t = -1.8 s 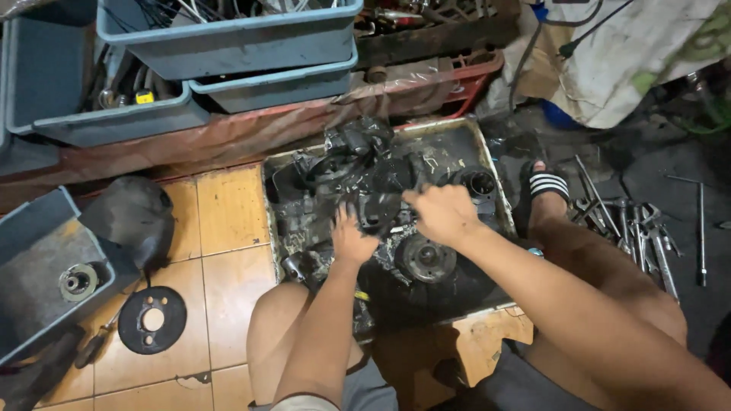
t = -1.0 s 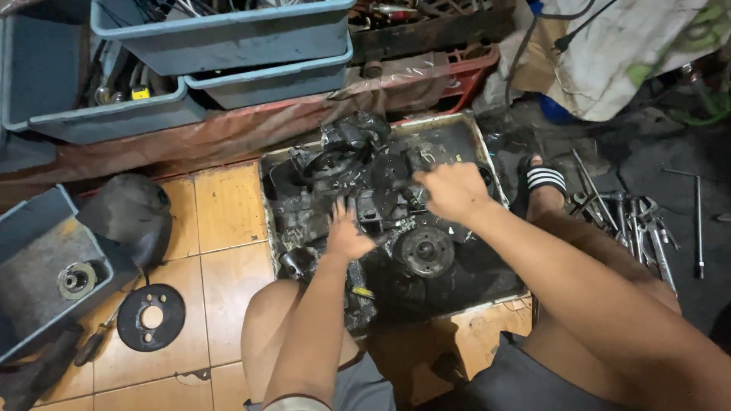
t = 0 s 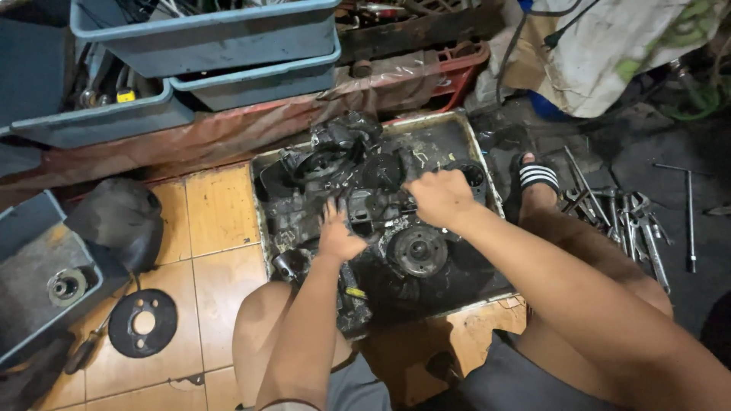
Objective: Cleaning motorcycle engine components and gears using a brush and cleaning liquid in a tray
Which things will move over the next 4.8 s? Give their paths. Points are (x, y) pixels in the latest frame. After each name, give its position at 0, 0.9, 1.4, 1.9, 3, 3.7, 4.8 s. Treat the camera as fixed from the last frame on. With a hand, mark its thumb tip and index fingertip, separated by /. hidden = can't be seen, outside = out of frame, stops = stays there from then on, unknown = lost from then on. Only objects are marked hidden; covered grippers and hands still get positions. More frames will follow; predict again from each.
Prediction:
dirty wooden-handled paintbrush: (397, 192) (395, 184) (400, 176) (395, 185) (405, 181) (397, 210) (400, 189)
left hand: (370, 241)/(341, 202) (383, 237)/(342, 197) (382, 237)/(342, 200) (385, 235)/(342, 197) (382, 240)/(344, 202) (371, 237)/(345, 204) (365, 242)/(343, 209)
right hand: (425, 204)/(419, 198) (424, 196)/(406, 190) (427, 190)/(410, 175) (419, 198)/(406, 189) (430, 194)/(416, 181) (424, 214)/(416, 213) (420, 205)/(415, 197)

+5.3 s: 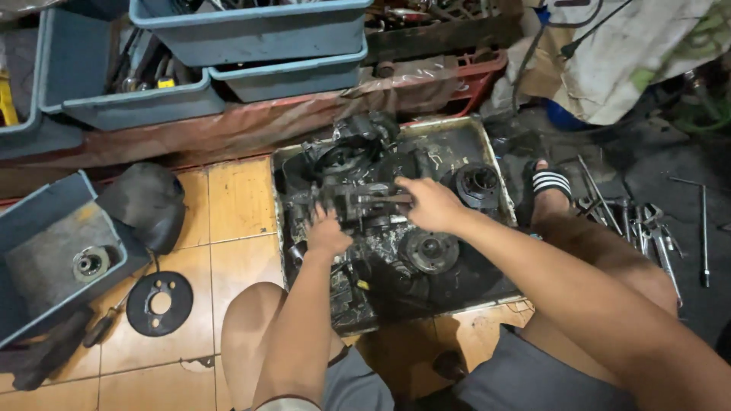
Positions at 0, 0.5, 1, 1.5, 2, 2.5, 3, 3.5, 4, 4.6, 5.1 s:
dirty wooden-handled paintbrush: (383, 199) (375, 194) (374, 207) (417, 176) (336, 200) (316, 218) (181, 245) (243, 266) (297, 221) (323, 191) (318, 171)
ribbed plastic bottle with blue cap: hidden (527, 242) (527, 242) (527, 242) (527, 242) (522, 227) (394, 156) (405, 82) (400, 94) (391, 101) (398, 111)
left hand: (345, 238)/(331, 210) (335, 243)/(333, 242) (327, 237)/(329, 246) (343, 230)/(330, 212) (350, 191)/(345, 190) (334, 223)/(334, 216) (193, 238)/(215, 224) (254, 260)/(257, 248) (300, 239)/(297, 216) (346, 197)/(339, 187) (325, 182)/(330, 173)
right hand: (405, 215)/(398, 194) (383, 199)/(379, 199) (382, 212)/(384, 203) (419, 183)/(419, 177) (472, 252)/(465, 232) (493, 234)/(491, 229) (459, 228)/(452, 157) (365, 146)/(393, 103) (374, 120)/(400, 93) (362, 133)/(385, 103) (368, 139)/(386, 122)

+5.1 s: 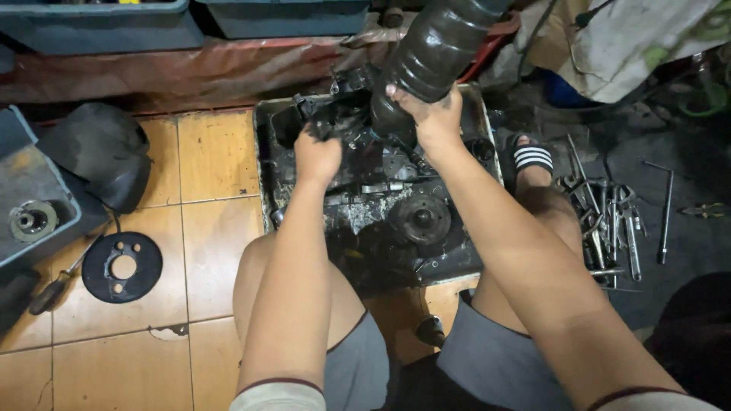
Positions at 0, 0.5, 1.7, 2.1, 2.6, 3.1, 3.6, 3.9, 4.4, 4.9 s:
dirty wooden-handled paintbrush: (323, 126) (300, 127) (348, 149) (358, 164) stops
ribbed plastic bottle with blue cap: (434, 57) (443, 62) (496, 67) (482, 67) (483, 65) (477, 65) (470, 59) (460, 61) (455, 61) (449, 61)
left hand: (331, 138)/(336, 128) (319, 138)/(318, 132) (357, 167)/(355, 163) (360, 182)/(360, 177) stops
right hand: (392, 89)/(411, 72) (389, 99)/(422, 73) (427, 96)/(461, 79) (417, 102)/(448, 83) (414, 103)/(446, 85) (418, 105)/(446, 90) (410, 108)/(436, 87) (404, 113)/(432, 90) (399, 116)/(432, 88) (401, 114)/(427, 87)

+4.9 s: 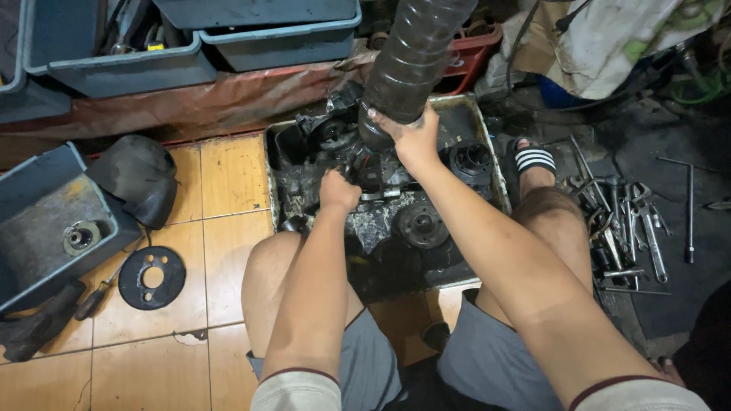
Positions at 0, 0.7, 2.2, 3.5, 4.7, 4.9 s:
dirty wooden-handled paintbrush: (347, 168) (347, 168) (343, 168) (267, 187) (328, 150) (328, 151)
ribbed plastic bottle with blue cap: (407, 65) (405, 64) (417, 60) (409, 222) (511, 202) (509, 200)
left hand: (348, 188)/(349, 181) (347, 187)/(350, 180) (343, 186)/(349, 186) (275, 199)/(282, 191) (349, 144)/(339, 141) (344, 144)/(335, 141)
right hand: (373, 117)/(394, 91) (368, 121)/(392, 95) (378, 110)/(402, 88) (463, 207)/(424, 177) (485, 210)/(488, 205) (483, 207)/(488, 201)

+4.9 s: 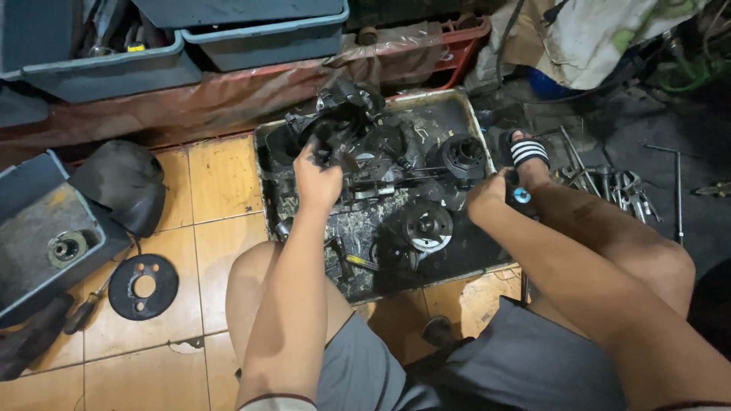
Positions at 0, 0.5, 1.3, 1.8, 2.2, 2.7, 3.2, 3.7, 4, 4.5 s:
dirty wooden-handled paintbrush: (324, 151) (369, 128) (370, 138) (360, 142) (370, 139) (368, 147) (376, 136) (376, 139) stops
left hand: (340, 144)/(331, 140) (348, 147)/(339, 141) (354, 197)/(343, 190) (346, 198)/(343, 202) (346, 196)/(344, 202) (349, 197)/(341, 196) (348, 198)/(343, 200) stops
right hand: (481, 202)/(485, 195) (399, 152)/(399, 150) (375, 136)/(374, 141) (367, 146)/(366, 147) (373, 144)/(379, 143) (372, 149)/(377, 157) (383, 134)/(387, 141) (381, 140)/(383, 137) (381, 143)/(384, 143) (375, 146)/(378, 143)

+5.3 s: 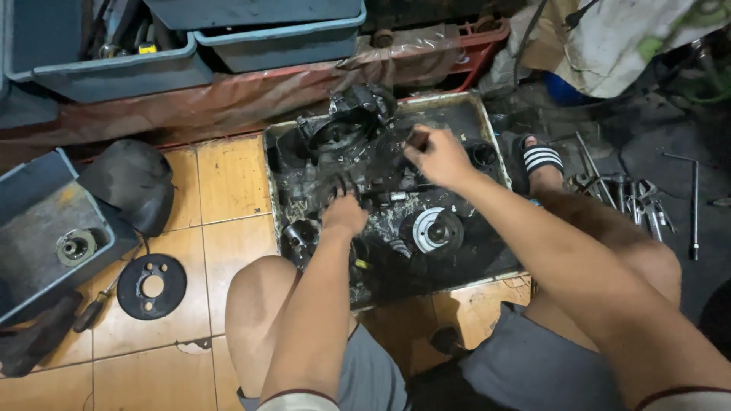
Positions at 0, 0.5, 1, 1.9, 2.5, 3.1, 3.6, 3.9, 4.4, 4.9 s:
dirty wooden-handled paintbrush: (408, 150) (389, 254) (370, 267) (377, 264) (377, 264) (377, 264) (377, 264) (377, 264) hidden hidden
yellow and black wire brush: (376, 271) (376, 271) (376, 271) (385, 288) (404, 174) (398, 170) (379, 177) (382, 188) (417, 169) (409, 178)
left hand: (362, 204)/(354, 209) (322, 256)/(309, 247) (284, 282)/(279, 276) (312, 255)/(301, 245) (338, 233)/(327, 213) (348, 224)/(342, 220) (355, 227)/(343, 218) (351, 228)/(343, 218) (356, 225)/(342, 215) (356, 219)/(344, 215)
right hand: (407, 152)/(409, 155) (392, 266)/(392, 260) (395, 309)/(386, 296) (416, 302)/(410, 280) (412, 213)/(418, 195) (422, 216)/(418, 191) (415, 213)/(402, 193) (425, 215)/(407, 199) (463, 196)/(441, 177) (450, 188)/(442, 179)

